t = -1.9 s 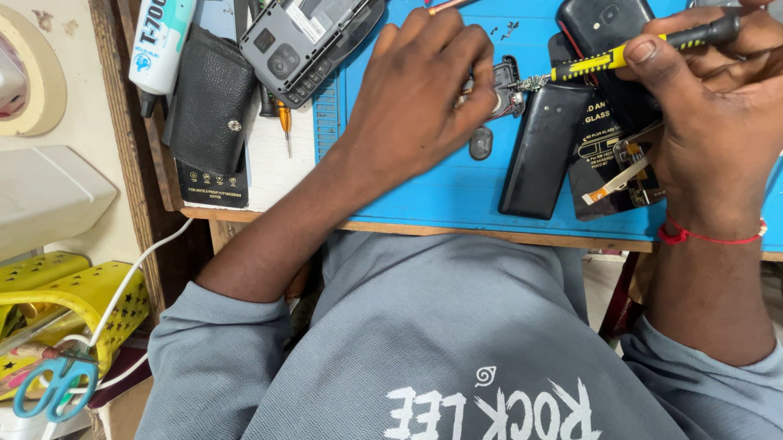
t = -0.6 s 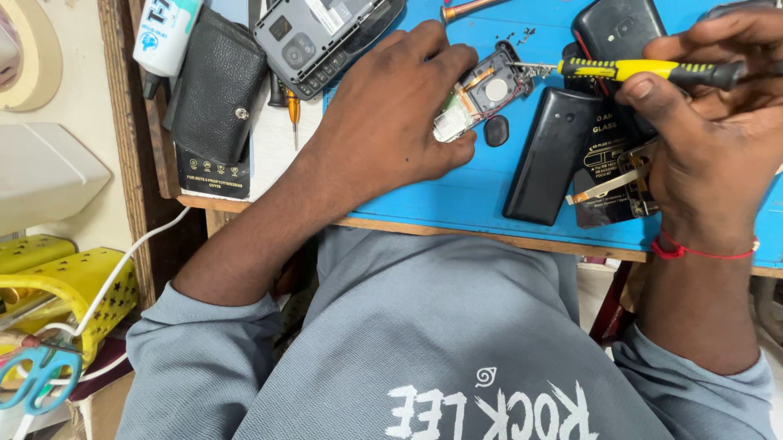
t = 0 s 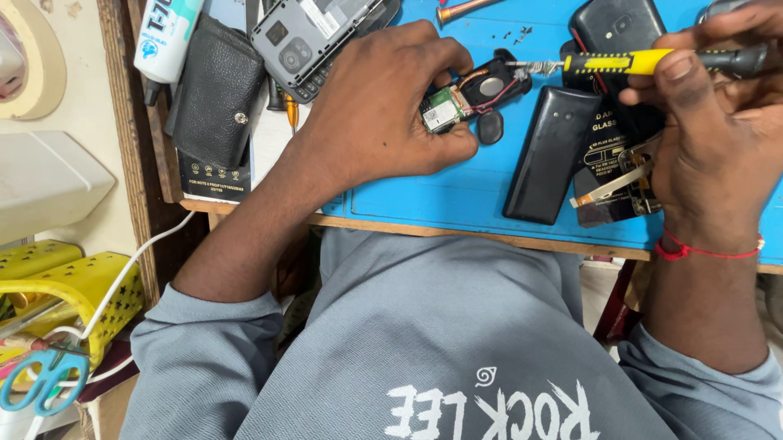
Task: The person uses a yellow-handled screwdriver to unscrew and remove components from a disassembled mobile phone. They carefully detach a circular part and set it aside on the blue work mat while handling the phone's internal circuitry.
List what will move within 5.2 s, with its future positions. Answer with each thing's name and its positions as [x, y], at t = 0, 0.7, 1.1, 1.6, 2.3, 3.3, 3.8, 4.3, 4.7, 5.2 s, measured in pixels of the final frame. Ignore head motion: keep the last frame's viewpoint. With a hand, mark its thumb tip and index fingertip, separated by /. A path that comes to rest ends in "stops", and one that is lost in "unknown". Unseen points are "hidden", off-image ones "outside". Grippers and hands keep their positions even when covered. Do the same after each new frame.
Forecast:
yellow and black screwdriver: [646, 62] [633, 89] [620, 100] [619, 106] [640, 104] [594, 80] [654, 23] [649, 34] [653, 39] [653, 45]
disassembled phone with exposed green circuit board: [462, 101] [467, 88] [467, 87] [468, 84] [463, 88] [472, 116] [469, 118] [469, 117] [469, 120] [470, 125]
left hand: [459, 134]/[458, 74] [462, 121]/[459, 46] [476, 109]/[471, 39] [470, 103]/[471, 47] [461, 112]/[465, 46] [472, 145]/[487, 81] [483, 152]/[492, 74] [496, 147]/[523, 65] [492, 160]/[522, 64] [510, 166]/[519, 78]
right hand: [672, 74]/[708, 54] [654, 78]/[654, 77] [587, 109]/[607, 90] [582, 107]/[598, 93] [607, 103]/[616, 89] [621, 94]/[611, 76] [574, 40]/[569, 31] [552, 46]/[554, 40] [577, 41]/[578, 38] [574, 39]/[573, 41]

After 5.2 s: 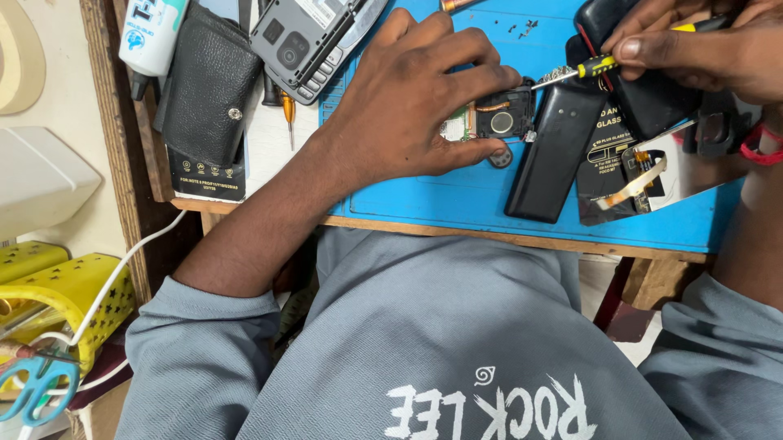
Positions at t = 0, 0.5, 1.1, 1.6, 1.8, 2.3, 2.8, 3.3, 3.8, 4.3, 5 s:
yellow and black screwdriver: [658, 40] [658, 44] [667, 53] [658, 19] [654, 3] [605, 20] [606, 13] outside outside outside [641, 4]
disassembled phone with exposed green circuit board: [471, 121] [473, 124] [471, 122] [468, 93] [470, 91] [479, 85] [483, 82] [488, 82] [486, 57] [494, 53] [500, 59]
small black oval speaker: [500, 156] [500, 156] [500, 156] [500, 156] [500, 156] [500, 156] [500, 156] [500, 156] [534, 79] [547, 50] [521, 46]
left hand: [512, 164]/[523, 73] [490, 181]/[515, 81] [506, 160]/[509, 82] [502, 125]/[504, 56] [505, 125]/[506, 51] [503, 113]/[505, 36] [510, 107]/[511, 33] [486, 42]/[495, 2] [466, 21]/outside [476, 20]/outside [483, 26]/outside
right hand: [578, 34]/[576, 35] [588, 32]/[574, 33] [598, 42]/[595, 39] [618, 51]/[624, 48] [591, 46]/[602, 42] [540, 92]/[561, 16] [540, 80]/[569, 19] [549, 54]/outside [544, 78]/[558, 3] [571, 29]/outside [548, 55]/outside

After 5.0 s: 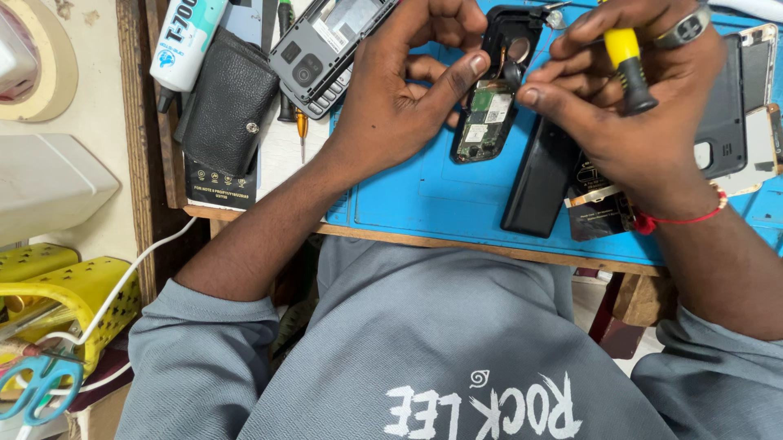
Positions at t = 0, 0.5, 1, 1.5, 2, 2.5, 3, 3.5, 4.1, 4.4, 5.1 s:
yellow and black screwdriver: [620, 43] [578, 89] [564, 106] [628, 62] [616, 86] [654, 30] [621, 40] [627, 36] [619, 50] stops
disassembled phone with exposed green circuit board: [495, 87] [494, 100] [496, 92] [500, 92] [500, 93] [501, 98] [500, 97] [492, 100] [487, 110] [483, 111] [483, 115]
small black oval speaker: [515, 76] [506, 89] [522, 74] [545, 71] [531, 68] [529, 74] [522, 83] [517, 82] [512, 100] [505, 100] [504, 107]
left hand: [481, 57]/[471, 22] [485, 67]/[475, 37] [481, 62]/[474, 18] [486, 62]/[475, 33] [492, 60]/[486, 24] [491, 72]/[475, 47] [512, 106]/[504, 22] [503, 87]/[496, 15] [528, 126]/[503, 57] [527, 123]/[501, 57] [512, 126]/[499, 66]
right hand: [539, 84]/[581, 36] [516, 108]/[545, 93] [540, 94]/[543, 94] [551, 84]/[608, 47] [551, 72]/[572, 65] [548, 83]/[608, 15] [542, 76]/[574, 42] [574, 64]/[588, 31] [566, 83]/[592, 70] [563, 82]/[589, 69] [559, 81]/[582, 57]

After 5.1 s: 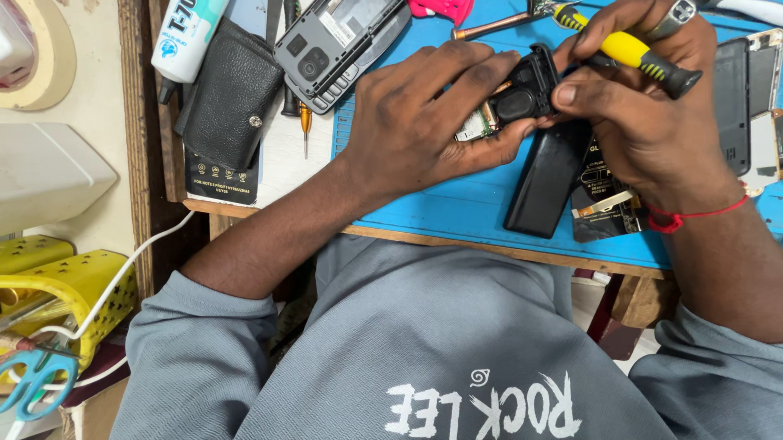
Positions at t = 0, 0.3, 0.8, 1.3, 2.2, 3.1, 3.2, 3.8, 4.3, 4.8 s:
disassembled phone with exposed green circuit board: [488, 114] [488, 116] [487, 113] [487, 114] [483, 105] [490, 102] [491, 100] [492, 102] [486, 97] [487, 97]
small black oval speaker: [514, 105] [516, 106] [513, 107] [467, 129] [464, 120] [469, 118] [470, 118] [473, 116] [468, 112] [466, 111]
left hand: [518, 125]/[506, 64] [520, 127]/[510, 63] [524, 130]/[505, 68] [522, 136]/[509, 60] [522, 118]/[494, 56] [507, 123]/[512, 54] [507, 118]/[516, 49] [516, 107]/[531, 25] [511, 99]/[507, 40] [503, 85]/[490, 71]
right hand: [566, 81]/[589, 57] [563, 83]/[587, 59] [564, 87]/[582, 60] [567, 84]/[591, 54] [560, 69]/[575, 46] [566, 69]/[581, 42] [566, 67]/[584, 42] [555, 60]/[578, 36] [563, 59]/[585, 41] [544, 81]/[573, 55]

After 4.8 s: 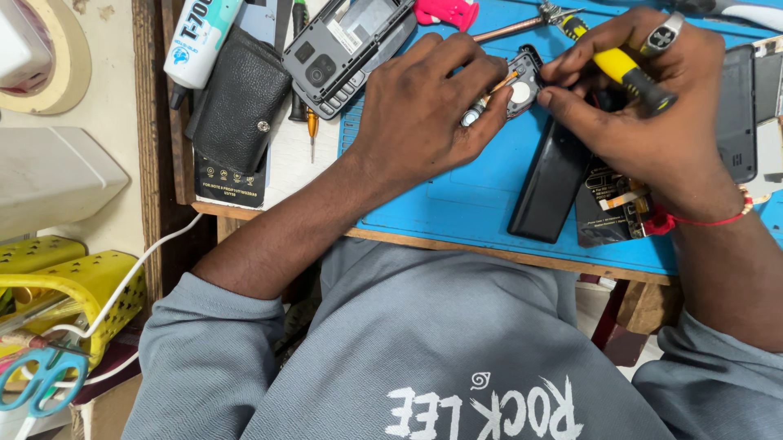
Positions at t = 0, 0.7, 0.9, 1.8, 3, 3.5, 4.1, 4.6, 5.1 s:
yellow and black screwdriver: [613, 62] [591, 68] [589, 72] [599, 69] [602, 73] [591, 92] [632, 71] [650, 91] [619, 98]
disassembled phone with exposed green circuit board: [492, 103] [490, 98] [490, 99] [490, 108] [487, 118] [488, 114] [488, 123] stops
left hand: [507, 91]/[495, 77] [497, 88]/[486, 84] [498, 88]/[485, 85] [498, 104]/[489, 93] [503, 107]/[488, 99] [493, 141]/[516, 63] [482, 135]/[503, 61] [488, 142]/[499, 62] [491, 145]/[498, 72]
right hand: [548, 87]/[577, 62] [529, 115]/[563, 68] [531, 112]/[559, 73] [536, 128]/[564, 78] [540, 129]/[574, 80] [523, 140]/[552, 92] [565, 93]/[585, 68] [592, 87]/[585, 67] [563, 98]/[554, 87]

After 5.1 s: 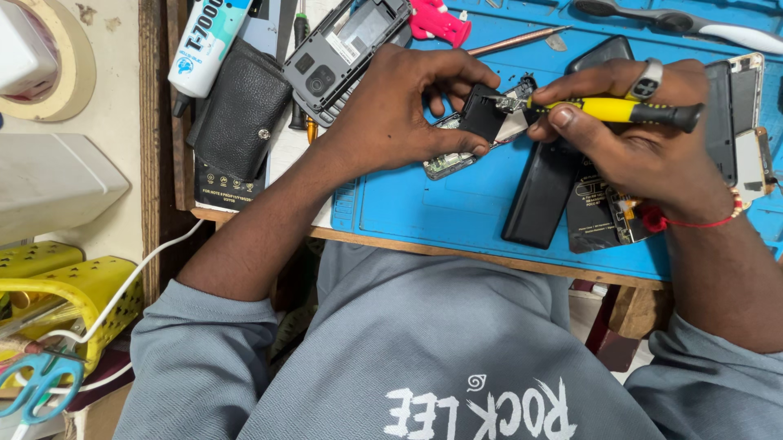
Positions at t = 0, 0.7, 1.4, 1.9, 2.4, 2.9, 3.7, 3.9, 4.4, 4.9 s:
yellow and black screwdriver: [606, 110] [594, 111] [649, 60] [613, 84] [550, 102] [572, 86] [565, 82] [569, 75] [600, 71] [614, 80]
disassembled phone with exposed green circuit board: [480, 134] [477, 134] [476, 123] [476, 111] [471, 110] [476, 100] [475, 108] [474, 110] [475, 122] [480, 144]
small black oval speaker: hidden hidden hidden [461, 125] [463, 123] [461, 119] [462, 123] [461, 126] [462, 136] [472, 158]
left hand: [485, 154]/[491, 84] [487, 161]/[487, 88] [491, 148]/[471, 89] [498, 136]/[472, 81] [500, 162]/[489, 60] [499, 127]/[484, 69] [500, 129]/[484, 64] [500, 127]/[482, 68] [496, 125]/[448, 103] [459, 115]/[478, 69]
right hand: [552, 109]/[543, 99] [541, 111]/[536, 106] [618, 58]/[603, 58] [559, 109]/[568, 83] [496, 125]/[512, 93] [518, 93]/[533, 73] [524, 77]/[533, 74] [532, 66]/[535, 57] [552, 61]/[556, 34] [568, 78]/[562, 65]

